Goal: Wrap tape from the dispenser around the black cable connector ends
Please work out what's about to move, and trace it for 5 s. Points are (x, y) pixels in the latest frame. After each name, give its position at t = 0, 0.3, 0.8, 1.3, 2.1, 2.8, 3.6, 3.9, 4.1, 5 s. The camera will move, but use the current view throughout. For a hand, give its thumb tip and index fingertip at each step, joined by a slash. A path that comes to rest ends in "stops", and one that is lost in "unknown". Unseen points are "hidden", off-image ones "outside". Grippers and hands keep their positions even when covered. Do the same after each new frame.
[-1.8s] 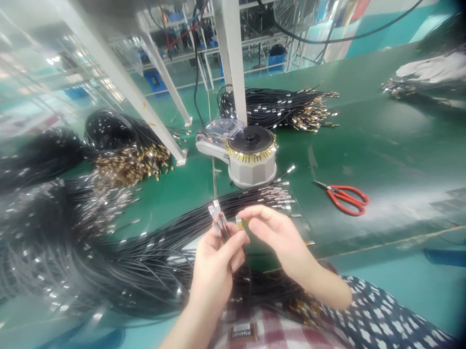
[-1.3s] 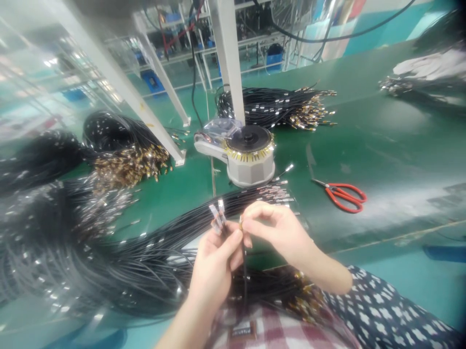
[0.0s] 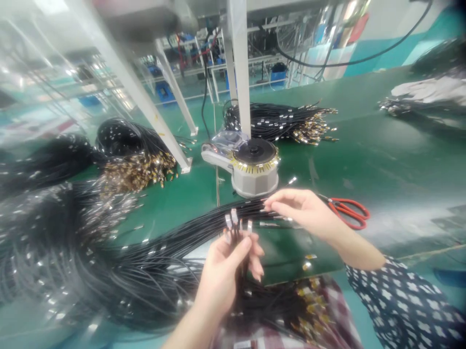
bunch of black cables with silver connectors: (235, 238) (231, 237) (230, 234) (229, 236) (227, 237) stops
piece of yellow tape: hidden hidden hidden (277, 146) (241, 234) (239, 227) (239, 232) (238, 231) (239, 233) (240, 235)
piece of yellow tape: hidden hidden hidden (281, 141) (246, 219) (244, 219) (243, 220) (241, 217) (242, 221) hidden
left hand: (253, 238)/(254, 241) (252, 235)/(248, 243) (252, 236)/(247, 244) (250, 236)/(248, 240) (246, 238)/(242, 235) (240, 236)/(242, 235) (243, 238)/(235, 237) (243, 239)/(235, 238) (243, 239)/(235, 237) (245, 241)/(240, 242)
right hand: (271, 204)/(267, 205) (286, 152)/(285, 155) (280, 143)/(279, 144) (277, 151)/(280, 144) (248, 233)/(249, 234) (243, 230)/(247, 236) (251, 224)/(242, 223) (245, 228)/(243, 230) (242, 229)/(245, 238) (242, 235)/(250, 247)

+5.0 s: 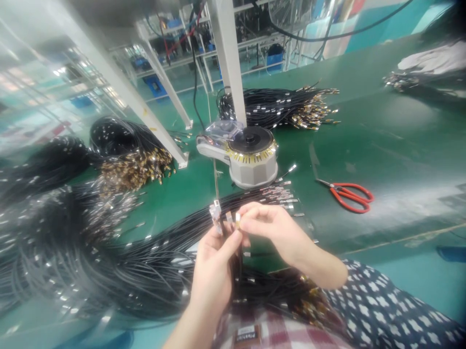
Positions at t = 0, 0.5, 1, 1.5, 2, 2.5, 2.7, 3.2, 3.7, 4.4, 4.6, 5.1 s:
bunch of black cables with silver connectors: (222, 230) (228, 229) (234, 228) (228, 228) (227, 230) (227, 231) (227, 229) (226, 229) (225, 229) (224, 230) (225, 230) (234, 230)
piece of yellow tape: hidden hidden (243, 204) (252, 218) (246, 223) (246, 226) (245, 225) (245, 226) (243, 225) (245, 228) (253, 227) (273, 225)
left hand: (244, 230)/(239, 231) (246, 228)/(247, 241) (250, 228)/(248, 230) (248, 228)/(246, 229) (249, 231)/(243, 221) (249, 231)/(244, 220) (247, 228)/(244, 221) (251, 234)/(242, 237) (249, 231)/(241, 235) (252, 233)/(245, 237) (251, 234)/(247, 241) (256, 239)/(254, 238)
right hand: (239, 225)/(248, 236) (243, 219)/(246, 226) (246, 214)/(248, 217) (253, 219)/(262, 212) (248, 223)/(260, 217) (247, 223)/(261, 219) (246, 223)/(258, 219) (248, 223)/(258, 217) (247, 221)/(261, 212) (247, 228)/(259, 212) (247, 233)/(253, 210) (270, 193)/(267, 187)

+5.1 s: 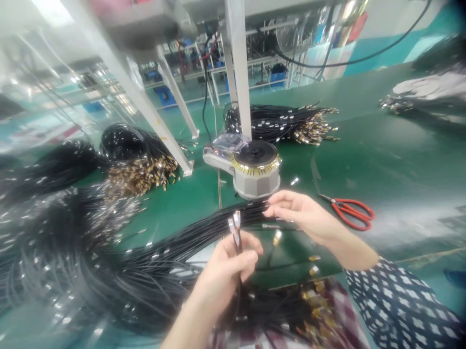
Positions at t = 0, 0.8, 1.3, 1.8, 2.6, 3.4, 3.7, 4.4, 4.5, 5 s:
bunch of black cables with silver connectors: (237, 242) (236, 232) (238, 232) (237, 233) (243, 235) (239, 238) (210, 240) (229, 251) stops
piece of yellow tape: hidden hidden hidden (278, 165) (283, 175) hidden hidden (250, 239) stops
piece of yellow tape: hidden hidden hidden (284, 150) (288, 157) (251, 212) (251, 214) (251, 224) stops
left hand: (259, 253)/(257, 252) (247, 239)/(244, 255) (249, 239)/(246, 254) (249, 239)/(246, 251) (252, 242)/(255, 245) (252, 243)/(249, 241) (242, 245)/(234, 241) (254, 245)/(248, 235) stops
right hand: (274, 207)/(270, 201) (275, 155)/(276, 157) (278, 157)/(280, 158) (282, 157)/(284, 152) (283, 174)/(289, 160) (250, 226)/(252, 228) (249, 230)/(254, 237) (253, 242)/(259, 246) stops

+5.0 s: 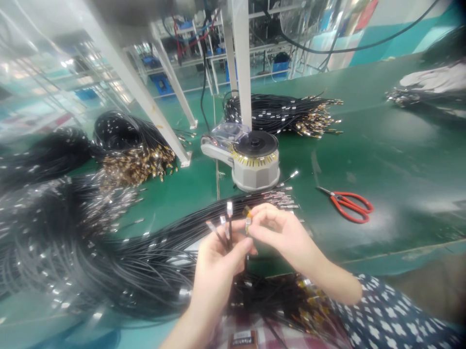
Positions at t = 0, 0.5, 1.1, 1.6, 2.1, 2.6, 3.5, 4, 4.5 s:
bunch of black cables with silver connectors: (227, 242) (232, 240) (226, 235) (230, 236) (227, 242) (237, 236) (238, 237) (234, 239) (235, 242)
piece of yellow tape: (248, 230) (248, 228) (241, 225) (242, 230) (262, 237) (284, 244) stops
piece of yellow tape: (250, 213) (250, 214) (246, 211) (243, 213) (243, 215) (257, 195) (258, 195) (265, 218) (256, 225)
left hand: (251, 236)/(247, 227) (253, 232)/(246, 230) (247, 230)/(240, 238) (247, 232)/(244, 242) (254, 250)/(246, 256) (253, 240)/(254, 241) (262, 239)/(249, 232) (258, 234)/(249, 219) (260, 235)/(252, 220)
right hand: (250, 230)/(256, 235) (250, 229)/(256, 235) (250, 221)/(247, 224) (245, 228)/(248, 234) (243, 245)/(246, 243) (264, 216)/(258, 217) (254, 233)/(258, 238) (265, 222)/(276, 215) (260, 229)/(267, 219)

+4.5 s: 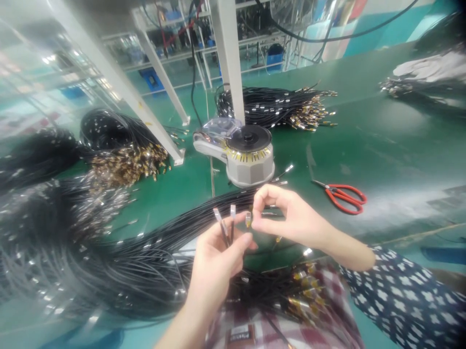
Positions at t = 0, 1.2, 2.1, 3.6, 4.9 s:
bunch of black cables with silver connectors: (229, 239) (226, 238) (227, 235) (224, 229) (227, 232)
piece of yellow tape: (249, 222) (245, 223) (242, 222) (281, 238) (281, 238)
piece of yellow tape: hidden hidden hidden (260, 214) (355, 154)
left hand: (253, 232)/(246, 217) (245, 225)/(239, 222) (249, 231)/(238, 232) (240, 221)/(244, 224) (237, 220)/(239, 229)
right hand: (254, 226)/(261, 215) (254, 223)/(258, 215) (246, 220)/(263, 212) (274, 202)/(264, 197) (341, 159)/(341, 167)

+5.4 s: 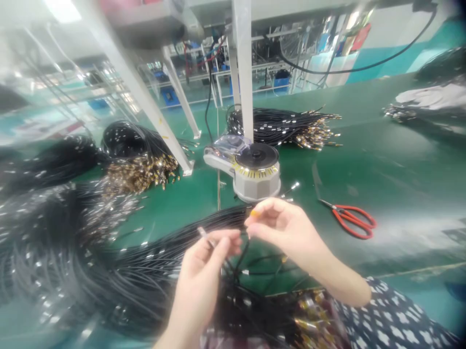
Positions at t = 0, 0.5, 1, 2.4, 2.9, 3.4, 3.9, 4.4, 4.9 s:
bunch of black cables with silver connectors: (216, 250) (227, 254) (224, 253) (226, 249) (224, 252) (224, 252) (222, 253) (247, 257) (109, 233)
piece of yellow tape: (254, 213) (251, 219) (248, 240) (248, 239) (244, 241) (245, 241) (243, 244) (212, 224) (173, 199)
left hand: (231, 237)/(236, 238) (257, 252)/(248, 244) (250, 245)/(243, 234) (250, 244)/(242, 237) (249, 245)/(242, 251) (251, 249)/(241, 252) (249, 250)/(251, 254) (257, 256)/(265, 264) (140, 240)/(145, 230)
right hand: (248, 230)/(255, 219) (247, 239)/(252, 224) (250, 241)/(258, 248) (253, 238)/(255, 247) (245, 241)/(250, 251) (247, 240)/(250, 249) (251, 224)/(251, 228) (281, 272)/(262, 272) (287, 338)/(262, 338)

